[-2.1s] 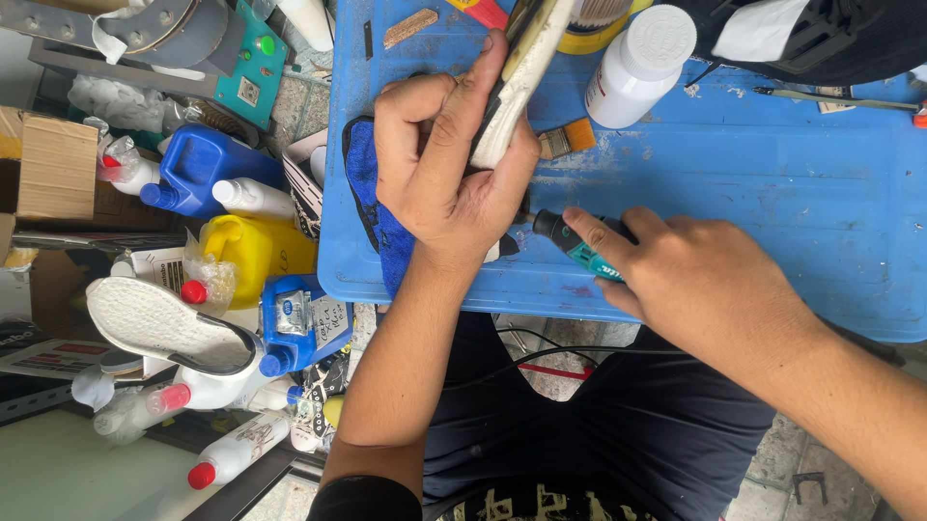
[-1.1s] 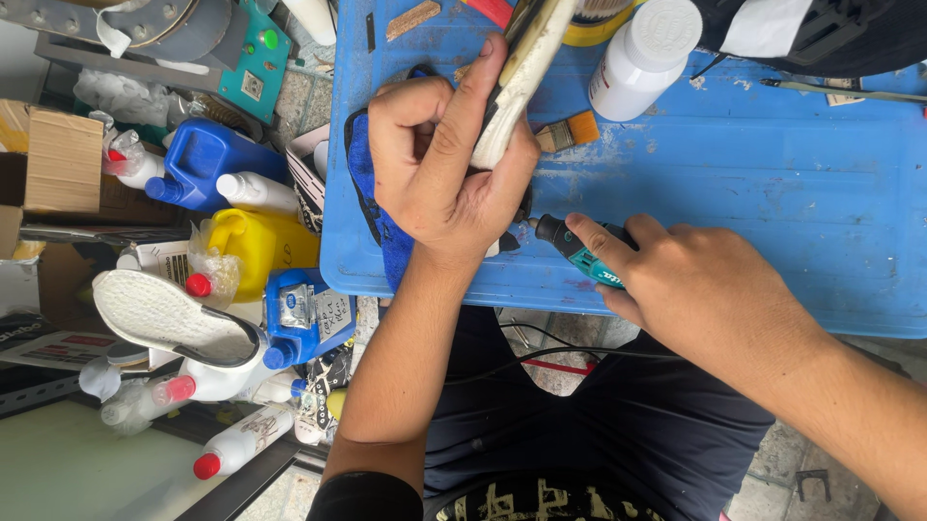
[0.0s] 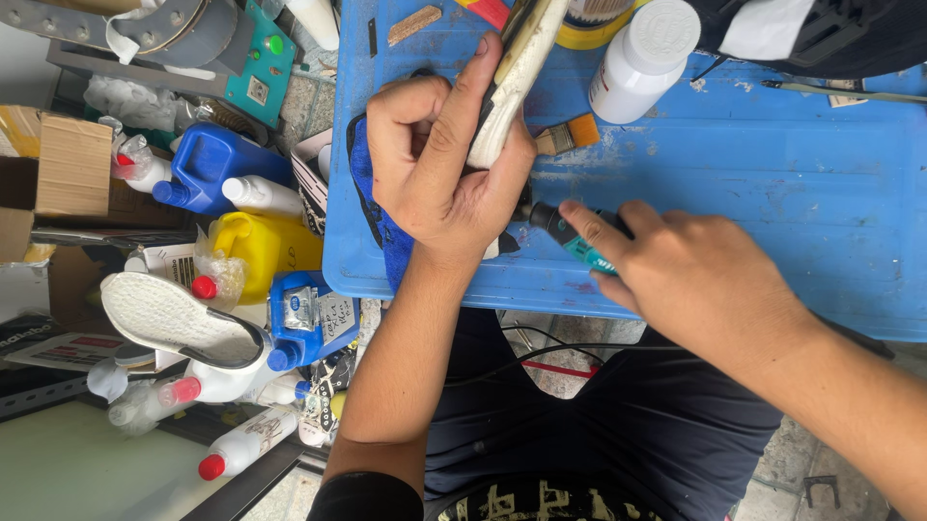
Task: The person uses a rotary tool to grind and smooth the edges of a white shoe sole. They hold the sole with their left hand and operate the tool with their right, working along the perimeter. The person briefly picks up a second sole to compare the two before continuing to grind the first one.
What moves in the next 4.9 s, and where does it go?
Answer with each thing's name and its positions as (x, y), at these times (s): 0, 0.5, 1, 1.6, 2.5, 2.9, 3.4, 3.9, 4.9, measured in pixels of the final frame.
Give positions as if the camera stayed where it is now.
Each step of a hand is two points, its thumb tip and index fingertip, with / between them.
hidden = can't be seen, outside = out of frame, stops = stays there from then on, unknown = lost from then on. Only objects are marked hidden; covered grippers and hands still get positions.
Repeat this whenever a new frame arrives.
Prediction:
white shoe sole with black and tan tread: (511, 87) (508, 84) (509, 84) (503, 84) (498, 127) (518, 116) (515, 109) (517, 102) (529, 96)
teal and black rotary tool: (591, 242) (598, 228) (589, 245) (599, 228) (609, 240) (617, 240) (614, 247) (626, 237) (617, 251)
left hand: (514, 99)/(480, 52) (512, 100)/(473, 50) (510, 97)/(475, 45) (507, 102)/(471, 47) (480, 159)/(442, 144) (500, 140)/(472, 125) (502, 140)/(470, 120) (501, 122)/(471, 101) (509, 122)/(487, 93)
right hand: (604, 289)/(569, 204) (618, 277)/(588, 195) (606, 293)/(568, 211) (623, 278)/(586, 198) (615, 284)/(595, 203) (614, 282)/(600, 199) (619, 291)/(587, 206) (628, 283)/(608, 196) (618, 300)/(602, 214)

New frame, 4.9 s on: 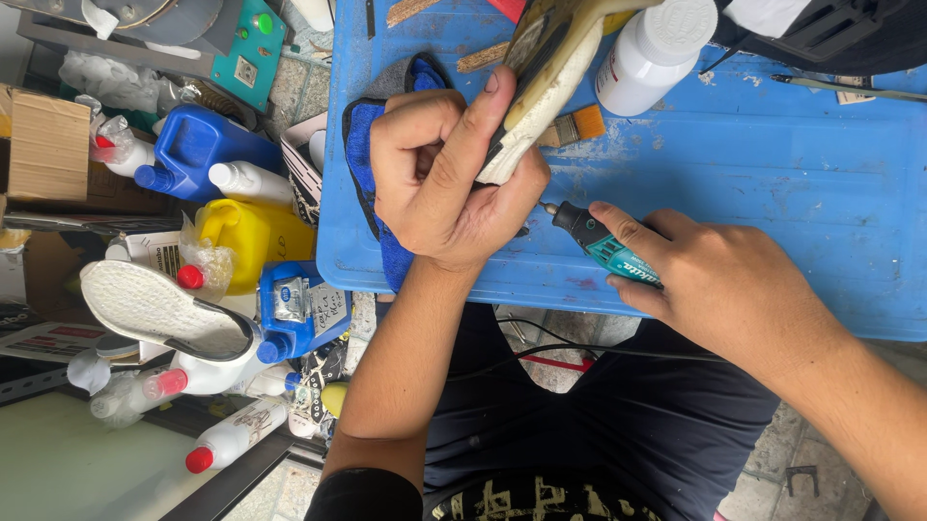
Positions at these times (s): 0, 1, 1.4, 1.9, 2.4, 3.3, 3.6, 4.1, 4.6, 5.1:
white shoe sole with black and tan tread: (540, 90) (566, 86) (562, 87) (560, 86) (560, 90) (448, 119) (477, 134) (531, 200) (464, 157) (470, 161)
teal and black rotary tool: (618, 249) (619, 246) (621, 241) (616, 261) (638, 243) (651, 280) (630, 256) (632, 241) (658, 247) (638, 228)
left hand: (517, 117)/(499, 85) (538, 122)/(523, 84) (531, 119)/(513, 86) (531, 124)/(513, 85) (529, 124)/(511, 90) (460, 177)/(408, 66) (502, 200)/(439, 64) (546, 255)/(498, 199) (470, 186)/(288, 125) (514, 197)/(480, 112)
right hand: (618, 298)/(603, 212) (609, 291)/(596, 205) (624, 285)/(604, 203) (624, 307)/(594, 230) (636, 282)/(619, 202) (640, 323)/(635, 234) (613, 295)/(615, 209) (614, 277)/(608, 189) (637, 288)/(640, 194) (633, 267)/(621, 183)

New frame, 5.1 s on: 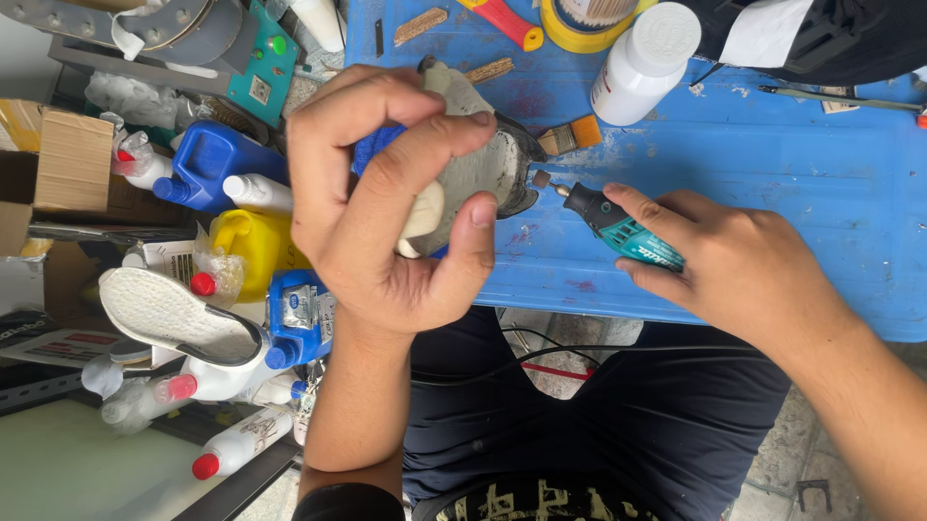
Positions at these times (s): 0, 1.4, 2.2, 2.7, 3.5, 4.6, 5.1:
white shoe sole with black and tan tread: (466, 166) (479, 185) (492, 183) (484, 174) (492, 203) stops
teal and black rotary tool: (632, 236) (614, 218) (612, 219) (616, 221) (619, 229) (627, 223) (628, 219)
left hand: (506, 199)/(475, 124) (484, 247)/(530, 126) (494, 232)/(545, 119) (489, 212)/(535, 105) (498, 266)/(557, 158) (491, 281)/(545, 179) (489, 281)/(541, 185)
right hand: (627, 273)/(614, 193) (612, 254)/(595, 177) (608, 257)/(591, 187) (610, 257)/(599, 180) (615, 269)/(587, 188) (617, 263)/(588, 182) (623, 263)/(593, 180)

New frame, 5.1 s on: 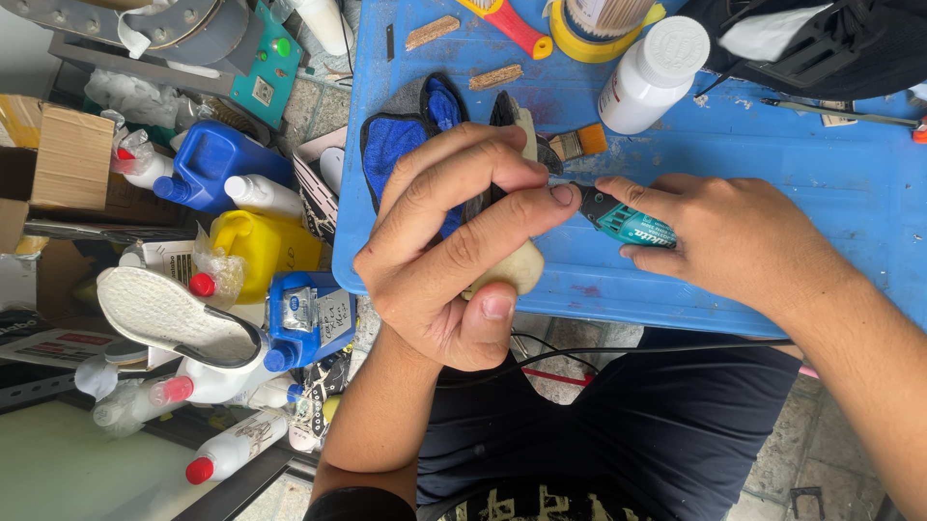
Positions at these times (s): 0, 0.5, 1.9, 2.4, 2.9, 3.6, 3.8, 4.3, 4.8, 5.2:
white shoe sole with black and tan tread: (505, 210) (497, 209) (518, 241) (518, 242) (515, 244) (516, 242) (517, 242) (515, 242) (570, 243) (557, 276)
teal and black rotary tool: (633, 223) (636, 225) (640, 199) (645, 202) (649, 205) (652, 197) (649, 195) (649, 194) (699, 208) (752, 252)
left hand: (511, 284)/(559, 189) (519, 299)/(543, 196) (556, 459)/(543, 302) (555, 455)/(538, 303) (555, 446)/(534, 307) (559, 440)/(540, 306) (559, 434)/(540, 303) (557, 435)/(537, 303) (567, 231)/(510, 156) (628, 208)/(564, 119)
right hand: (627, 266)/(598, 184) (625, 270)/(601, 184) (635, 237)/(617, 163) (643, 243)/(624, 168) (647, 249)/(632, 174) (652, 241)/(634, 161) (646, 237)/(629, 158) (645, 236)/(634, 158) (684, 252)/(691, 162) (725, 279)/(765, 200)

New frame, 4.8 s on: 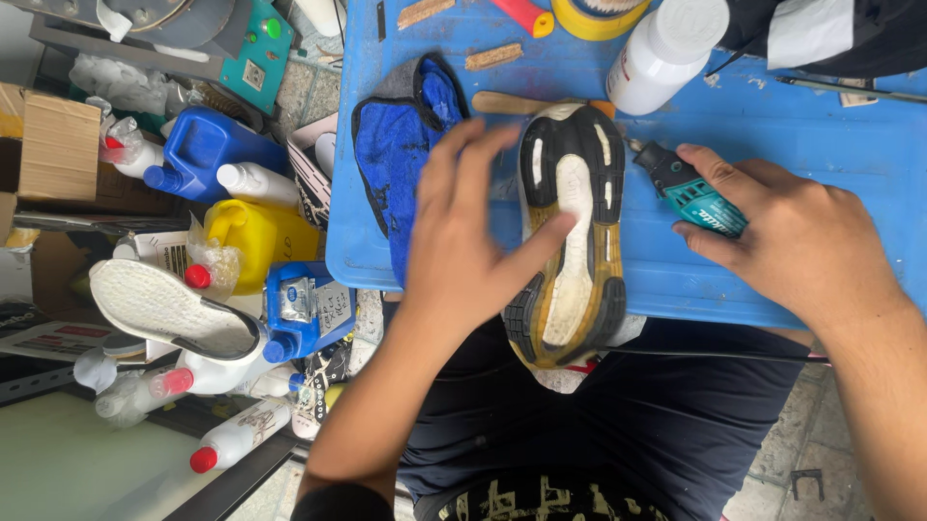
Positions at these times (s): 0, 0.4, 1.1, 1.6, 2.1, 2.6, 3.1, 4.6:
white shoe sole with black and tan tread: (569, 236) (556, 269) (441, 321) (475, 273) (519, 275) (523, 275) (529, 259) (524, 257)
teal and black rotary tool: (701, 200) (754, 244) (775, 255) (767, 254) (675, 221) (687, 234) (675, 194) (656, 198)
left hand: (567, 224)/(508, 146) (628, 199)/(563, 108) (376, 204)/(489, 188) (444, 166)/(531, 129) (498, 160)/(537, 130) (567, 217)/(588, 142) (569, 190)/(585, 126) (565, 187)/(582, 128)
right hand: (685, 244)/(692, 152) (726, 271)/(768, 191) (743, 287)/(774, 215) (730, 277)/(770, 194) (681, 262)/(654, 174) (686, 276)/(662, 190) (684, 234)/(659, 150) (669, 243)/(639, 155)

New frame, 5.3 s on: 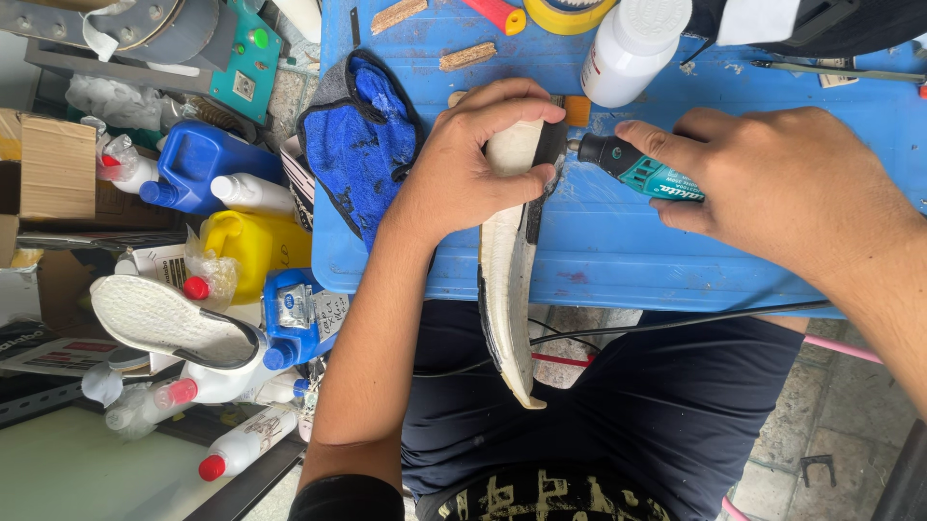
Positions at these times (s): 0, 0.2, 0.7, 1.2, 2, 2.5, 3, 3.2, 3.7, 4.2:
teal and black rotary tool: (653, 174) (654, 171) (665, 171) (661, 175) (674, 170) (656, 179) (654, 181) (655, 182) (647, 203) (648, 208)
right hand: (673, 218)/(646, 135) (669, 215)/(641, 130) (676, 214)/(654, 130) (670, 216)/(648, 133) (681, 210)/(662, 125) (665, 219)/(643, 134) (664, 220)/(639, 137) (664, 220)/(641, 135) (659, 247)/(624, 162) (660, 256)/(631, 168)

